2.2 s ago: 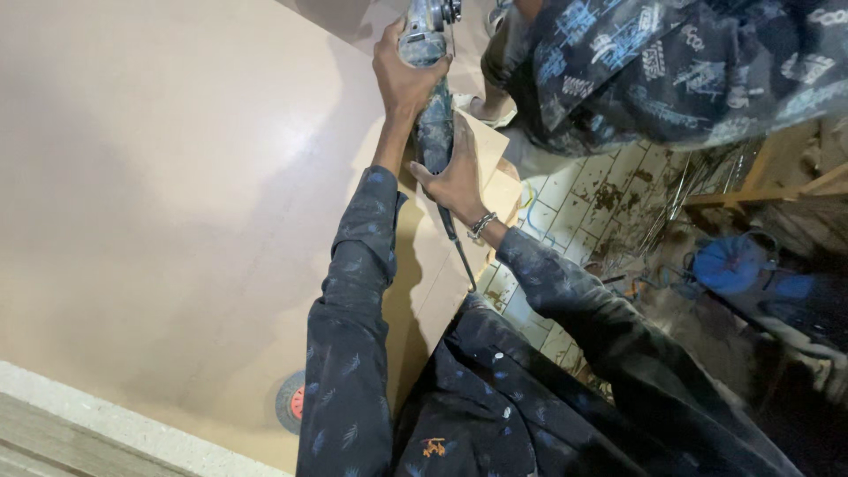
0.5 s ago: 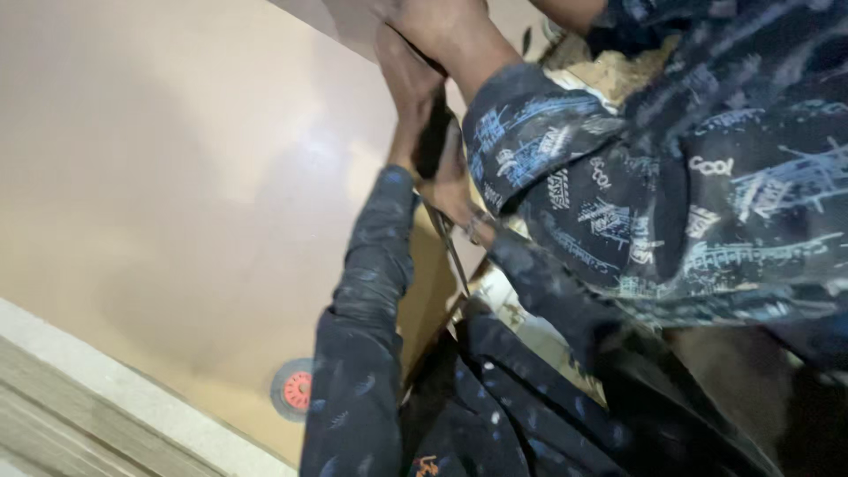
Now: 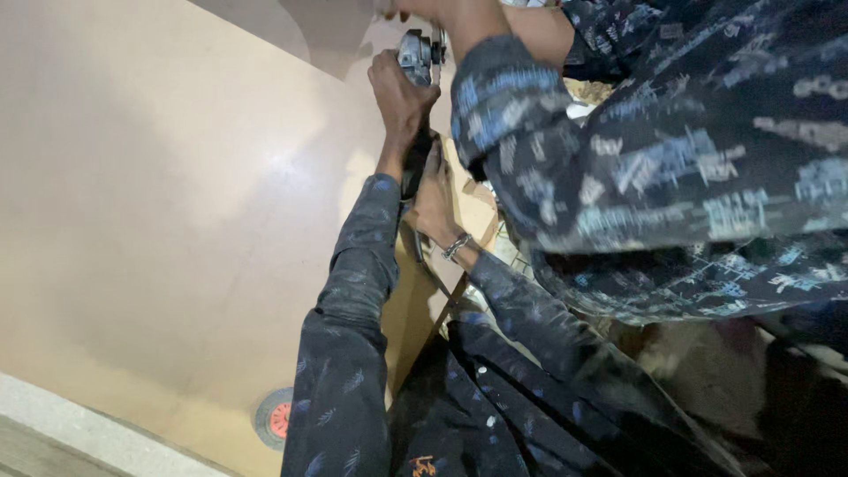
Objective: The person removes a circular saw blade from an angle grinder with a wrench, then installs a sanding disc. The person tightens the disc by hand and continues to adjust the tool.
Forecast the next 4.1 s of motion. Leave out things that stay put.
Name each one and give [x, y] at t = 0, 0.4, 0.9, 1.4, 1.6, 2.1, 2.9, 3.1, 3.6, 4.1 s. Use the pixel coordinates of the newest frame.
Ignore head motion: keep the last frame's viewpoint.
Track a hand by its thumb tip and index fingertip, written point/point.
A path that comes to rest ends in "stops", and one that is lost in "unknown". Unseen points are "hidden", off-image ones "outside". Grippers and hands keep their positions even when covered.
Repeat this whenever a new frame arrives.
angle grinder: [419, 126] [425, 139] [426, 150] [413, 132] [399, 114] [372, 111] [396, 251] stops
left hand: [431, 76]/[401, 49] [441, 84]/[408, 57] [445, 87]/[413, 59] unknown
right hand: [397, 189]/[439, 134] [397, 201]/[441, 151] [393, 206]/[447, 150] [399, 204]/[431, 151] [398, 201]/[439, 132] [388, 185]/[410, 120] [459, 417]/[424, 395] outside outside outside

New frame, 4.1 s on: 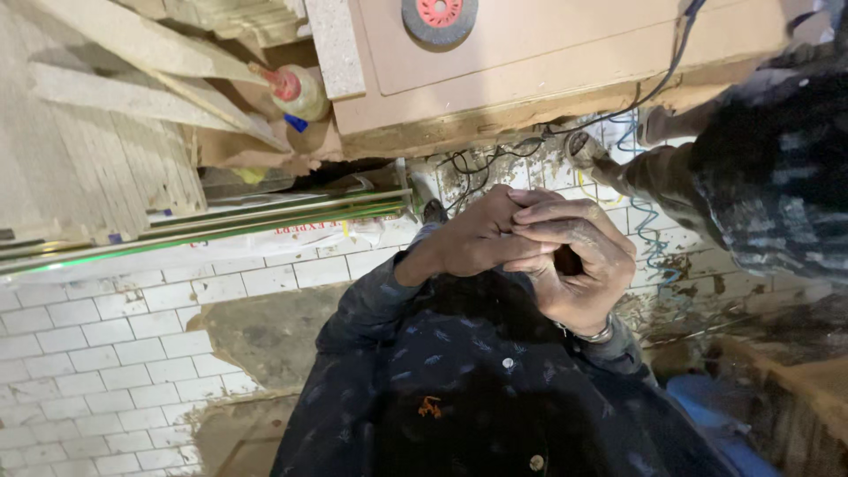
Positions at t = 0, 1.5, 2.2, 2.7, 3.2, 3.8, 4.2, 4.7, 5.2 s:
left hand: [543, 247]/[539, 255] [600, 117]/[656, 61] outside outside [739, 20]/outside [754, 6]/outside [746, 5]/outside outside [689, 30]/outside
right hand: [503, 243]/[519, 227] [543, 130]/[558, 103] [644, 67]/[662, 67] [634, 54]/[701, 37] [639, 49]/[711, 22] [658, 27]/[711, 3] [645, 23]/[709, 0] [643, 53]/[713, 6] outside

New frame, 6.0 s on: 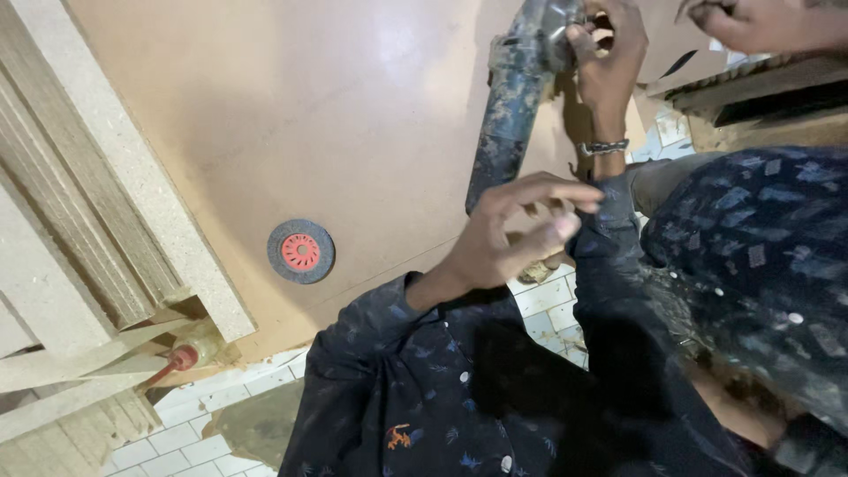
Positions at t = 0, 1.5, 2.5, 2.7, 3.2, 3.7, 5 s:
angle grinder: [514, 99] [467, 123] [490, 111] [490, 111] [490, 111] [462, 118] [456, 107]
circular saw blade: [578, 29] [465, 8] [481, 1] [481, 1] [482, 5] outside [364, 48]
metal lock nut: hidden hidden hidden outside outside [467, 2] [454, 11]
left hand: [564, 224]/[588, 194] [540, 331]/[567, 353] [496, 194]/[468, 109] [519, 175]/[526, 111] [483, 72]/[500, 16] [465, 35]/[466, 9] [452, 30]/outside
right hand: [571, 27]/[588, 7] [474, 20]/outside [463, 203]/[472, 176] [482, 184]/[498, 192] [563, 92]/[551, 83] [523, 3]/outside [488, 96]/[488, 90]

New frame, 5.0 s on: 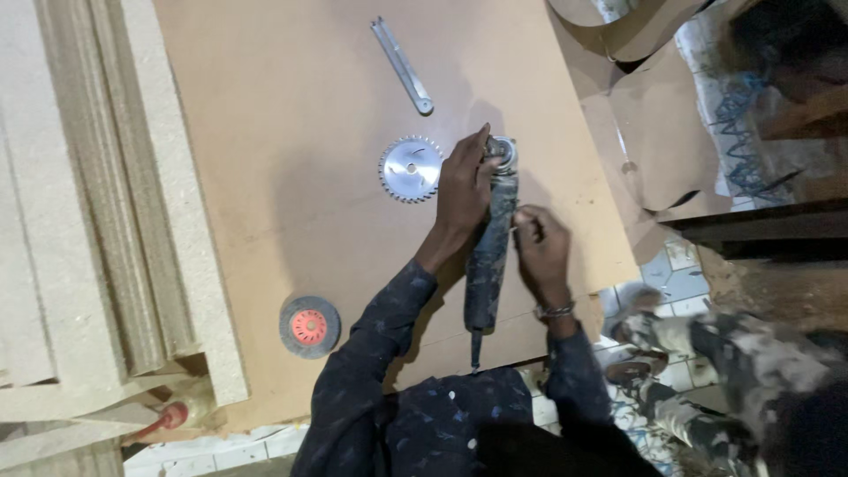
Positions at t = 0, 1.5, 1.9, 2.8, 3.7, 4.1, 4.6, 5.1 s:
grey sanding disc with red center: [309, 327] [549, 136] [517, 149] [508, 151] stops
metal lock nut: [496, 150] [361, 268] [387, 246] [517, 208] [550, 196] [544, 222] [560, 220] [570, 205]
left hand: [491, 161]/[484, 128] [349, 269]/[365, 252] [383, 249]/[387, 229] [511, 216]/[519, 203] [541, 276]/[503, 241] [520, 263]/[513, 295] [515, 273]/[508, 301] [509, 257]/[507, 276]
right hand: [518, 216]/[517, 211] [570, 160]/[566, 150] [550, 183]/[527, 168] [524, 227]/[533, 202] [561, 206]/[566, 194] [554, 230]/[559, 214] [569, 228]/[573, 213] [566, 223]/[579, 196]

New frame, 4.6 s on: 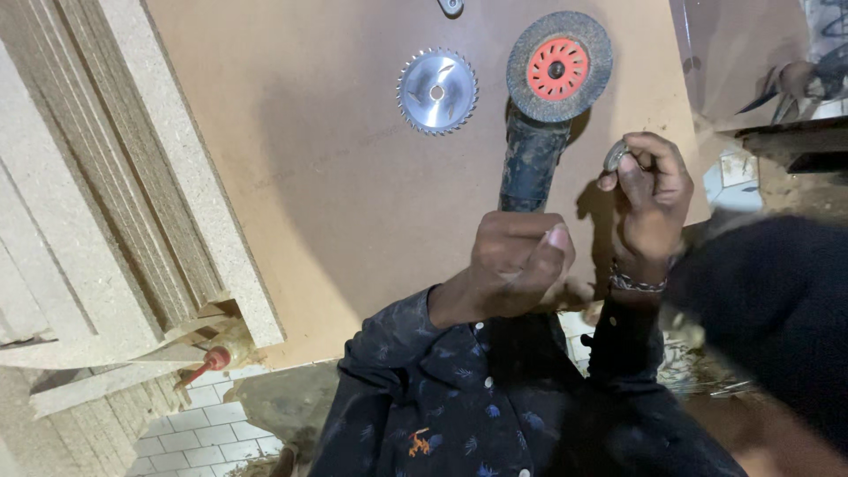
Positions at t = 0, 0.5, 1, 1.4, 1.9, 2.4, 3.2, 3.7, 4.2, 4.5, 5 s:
angle grinder: [533, 162] [533, 162] [535, 188] [540, 196] [541, 200] [541, 198] [535, 177] [533, 173] [533, 173] [533, 173] [541, 185]
grey sanding disc with red center: [559, 68] [559, 68] [570, 72] [584, 88] [596, 98] [599, 95] [582, 85] [577, 66] [577, 66] [577, 66] [585, 76]
metal lock nut: [616, 155] [634, 139] [586, 63] [587, 81] [632, 67] [637, 71] [659, 81] [622, 75] [591, 81] [585, 78] [597, 82]
left hand: [563, 237]/[550, 263] [554, 212]/[548, 231] [541, 90]/[531, 120] [558, 105]/[549, 131] [576, 116]/[562, 141] [581, 127]/[556, 153] [534, 116]/[534, 127] [521, 111]/[509, 82] [501, 106]/[498, 95] [535, 107]/[532, 95] [570, 100]/[567, 124]
right hand: [623, 161]/[631, 142] [623, 157]/[644, 122] [584, 83]/[589, 47] [594, 107]/[588, 68] [618, 86]/[643, 42] [620, 86]/[645, 52] [662, 84]/[664, 64] [619, 91]/[627, 52] [592, 97]/[591, 61] [590, 100]/[588, 64] [602, 109]/[603, 61]

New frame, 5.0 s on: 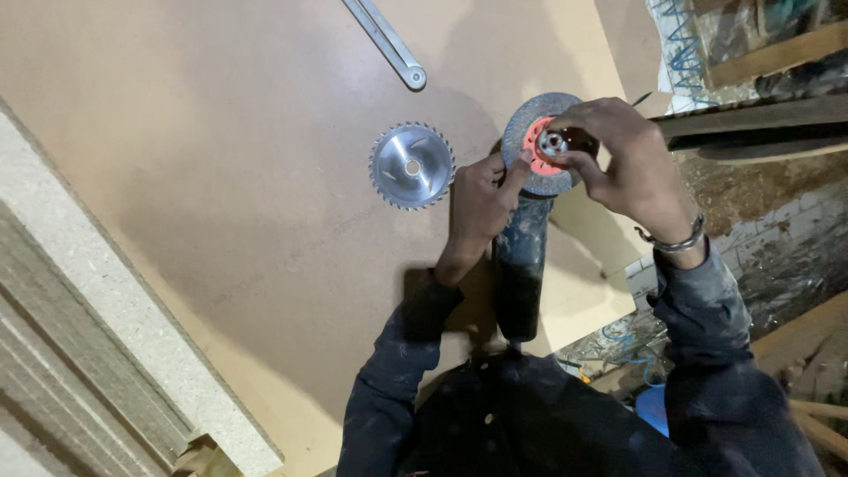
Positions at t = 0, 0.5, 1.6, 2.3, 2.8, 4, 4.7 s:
grey sanding disc with red center: [547, 144] [550, 150] [551, 152] [551, 146] [551, 146] [561, 146] [539, 129]
metal lock nut: [553, 143] [613, 146] [557, 156] [556, 151] [560, 147] hidden hidden
left hand: [529, 159]/[526, 176] [535, 169]/[528, 188] [535, 173]/[525, 189] [358, 165]/[386, 169] [261, 172]/[317, 167] [252, 174]/[306, 170] [272, 173]/[314, 172]
right hand: [561, 165]/[557, 126] [605, 162]/[613, 124] [554, 177]/[575, 141] [561, 173]/[577, 141] [566, 159]/[582, 130] [568, 158]/[603, 137] [551, 145]/[542, 114]

